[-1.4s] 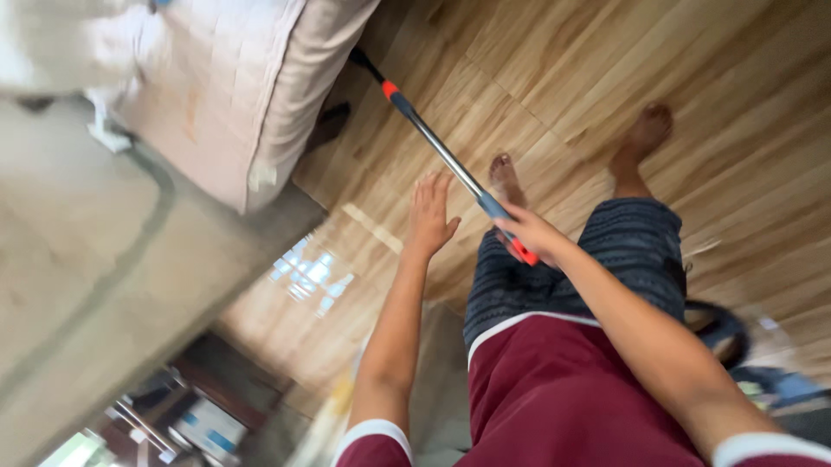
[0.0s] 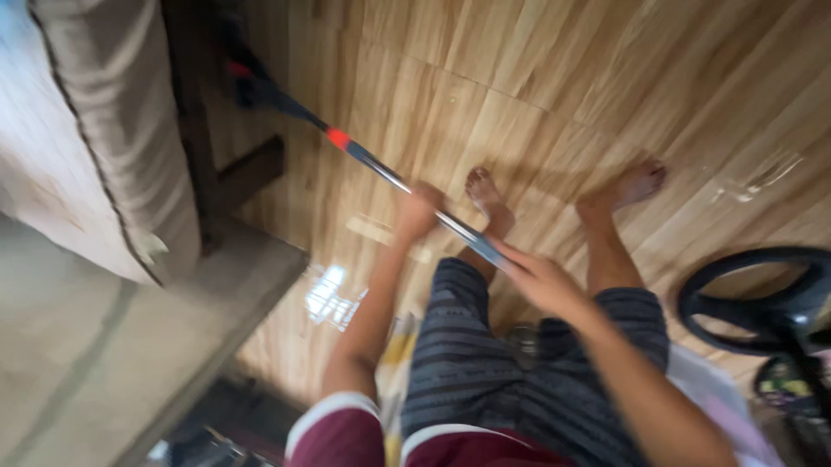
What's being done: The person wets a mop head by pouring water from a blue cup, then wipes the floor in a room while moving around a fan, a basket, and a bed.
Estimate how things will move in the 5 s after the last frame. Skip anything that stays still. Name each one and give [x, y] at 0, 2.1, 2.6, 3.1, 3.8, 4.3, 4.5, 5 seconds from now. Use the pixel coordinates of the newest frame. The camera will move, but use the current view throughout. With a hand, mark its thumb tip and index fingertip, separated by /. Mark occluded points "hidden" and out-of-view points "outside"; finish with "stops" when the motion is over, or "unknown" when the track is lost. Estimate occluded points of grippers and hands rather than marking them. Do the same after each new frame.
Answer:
gray and red sponge mop: [364, 156] outside outside outside outside hidden hidden outside
left hand: [442, 204]/[442, 200] [348, 2]/outside [513, 55]/[518, 41] outside outside outside outside [538, 54]/[543, 8]
right hand: [508, 269]/[498, 244] [418, 101]/[427, 83] [615, 199]/[606, 187] outside outside unknown

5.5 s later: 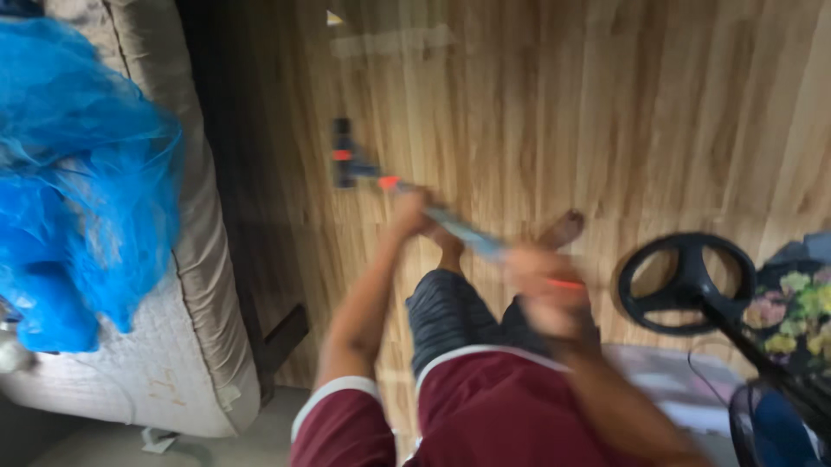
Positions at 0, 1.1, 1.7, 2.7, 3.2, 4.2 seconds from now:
gray and red sponge mop: [415, 198] [383, 308] [613, 397] [342, 359] [411, 262] outside
left hand: [447, 205]/[436, 203] [411, 296]/[399, 288] [646, 349]/[632, 331] [379, 336]/[366, 323] [430, 230]/[423, 228] [752, 70]/[742, 61]
right hand: [520, 276]/[507, 271] [461, 373]/[446, 364] outside [402, 408]/[394, 409] [474, 323]/[468, 330] outside

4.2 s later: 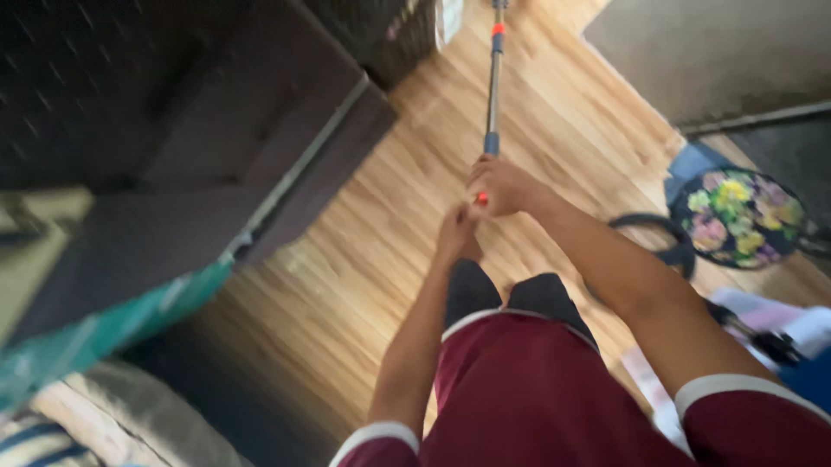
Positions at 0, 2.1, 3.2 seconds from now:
gray and red sponge mop: [495, 78] outside outside
left hand: [476, 213]/[471, 206] outside outside
right hand: [474, 210]/[480, 203] outside outside

